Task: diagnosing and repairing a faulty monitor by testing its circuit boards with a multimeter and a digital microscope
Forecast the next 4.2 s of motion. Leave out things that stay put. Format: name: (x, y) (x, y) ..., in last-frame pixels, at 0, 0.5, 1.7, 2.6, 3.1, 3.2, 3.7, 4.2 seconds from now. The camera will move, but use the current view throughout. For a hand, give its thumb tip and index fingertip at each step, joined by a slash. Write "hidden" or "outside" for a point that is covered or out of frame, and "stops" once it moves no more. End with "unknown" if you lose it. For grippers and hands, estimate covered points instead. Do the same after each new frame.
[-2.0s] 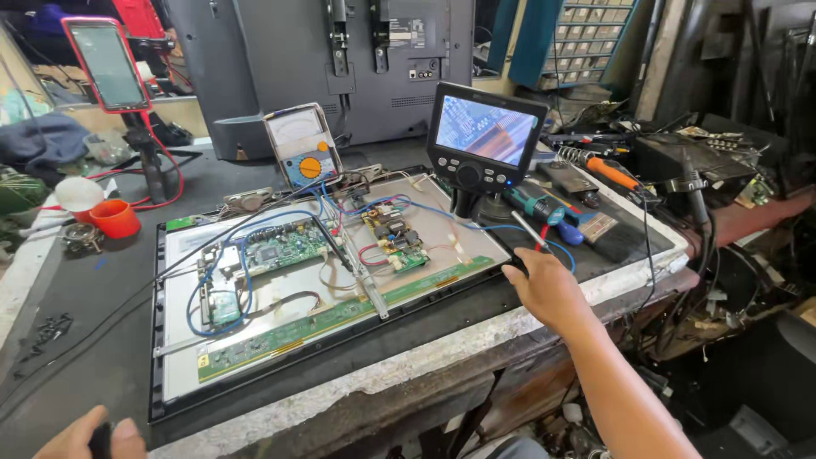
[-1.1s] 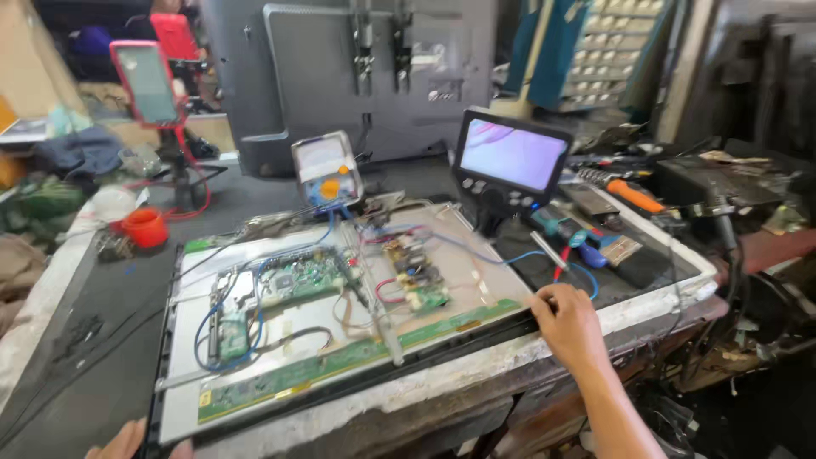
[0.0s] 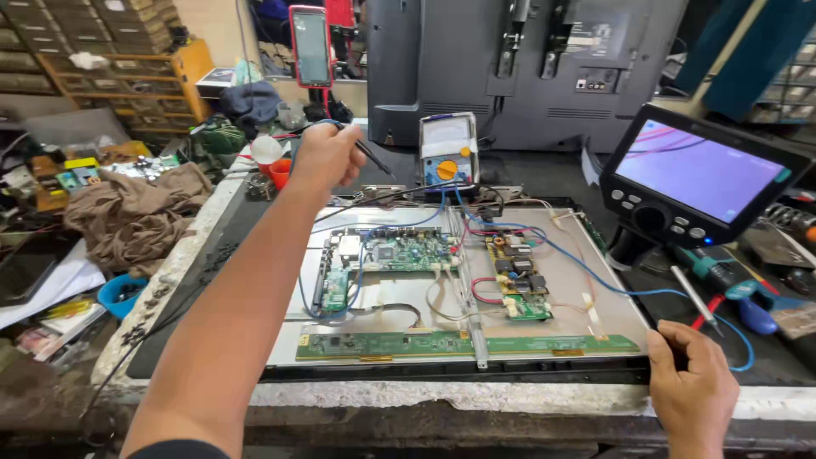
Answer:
black multimeter probe with blue lead: (366, 152) (242, 145) outside (344, 132) (289, 221) (281, 211) stops
left hand: (358, 132)/(359, 150) (230, 156)/(236, 148) outside (350, 146)/(325, 167) (291, 230)/(280, 218) (281, 259)/(275, 237) (280, 364)/(253, 342) (284, 386)/(240, 359)
right hand: (655, 336)/(663, 332) (652, 333)/(656, 333) (652, 334)/(656, 335) (660, 337)/(665, 337) (654, 345)/(656, 340) (655, 347)/(660, 334) (661, 347)/(675, 343) (690, 355)/(680, 351)

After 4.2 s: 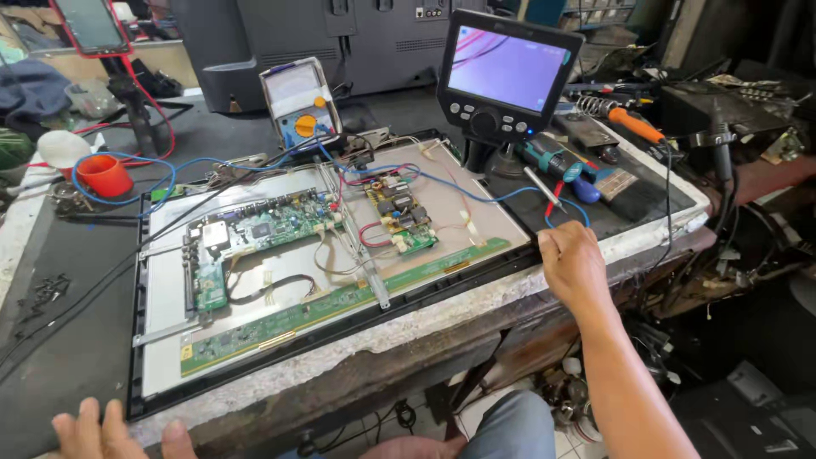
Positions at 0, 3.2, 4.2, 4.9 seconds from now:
left hand: (176, 410)/(107, 405) (161, 410)/(133, 384) (157, 419)/(121, 392) (152, 420)/(117, 393)
right hand: (546, 238)/(540, 237) (466, 132)/(473, 123) (559, 257)/(564, 244) (524, 271)/(550, 238)

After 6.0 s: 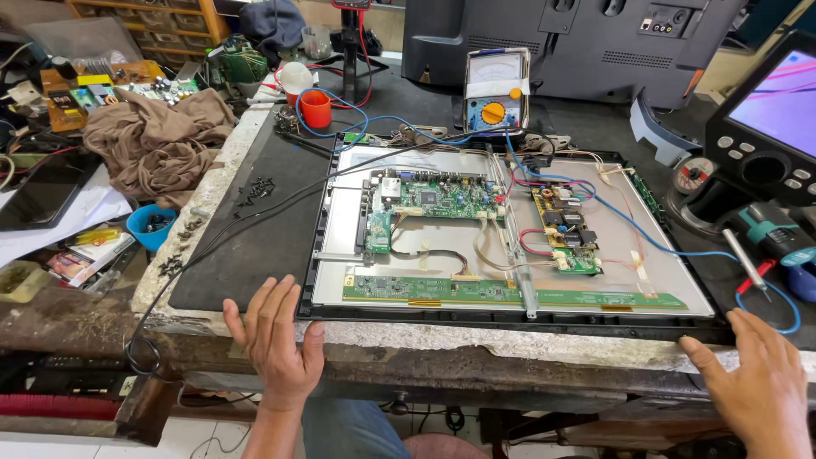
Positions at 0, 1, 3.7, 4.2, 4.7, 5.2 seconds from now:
opened LCD monitor with exposed circuit boards: (504, 229) (504, 229) (504, 229) (504, 229) (478, 220) (465, 195)
right hand: (690, 342)/(733, 316) (684, 362)/(686, 323) (687, 338)/(729, 313) (685, 343)/(734, 320) (804, 340)/outside outside

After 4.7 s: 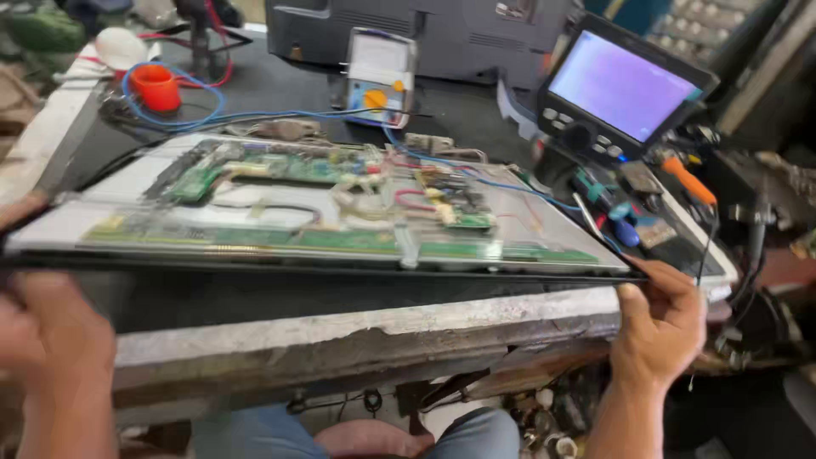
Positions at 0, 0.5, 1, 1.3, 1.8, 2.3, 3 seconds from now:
opened LCD monitor with exposed circuit boards: (357, 204) (334, 180) (360, 179) (381, 168) (392, 173) (407, 173) (392, 179)
right hand: (625, 279)/(645, 266) (654, 238)/(681, 239) (610, 250)/(633, 244) (540, 225)/(541, 207) (510, 197)/(507, 185) (545, 180)/(536, 164) (513, 193)/(518, 188)

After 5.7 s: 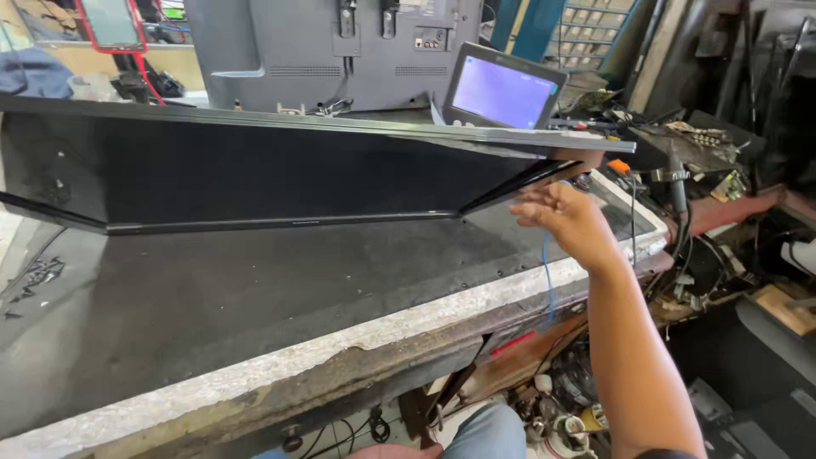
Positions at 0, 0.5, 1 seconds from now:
right hand: (521, 209)/(525, 193) (498, 251)/(497, 232) (475, 268)/(475, 244)

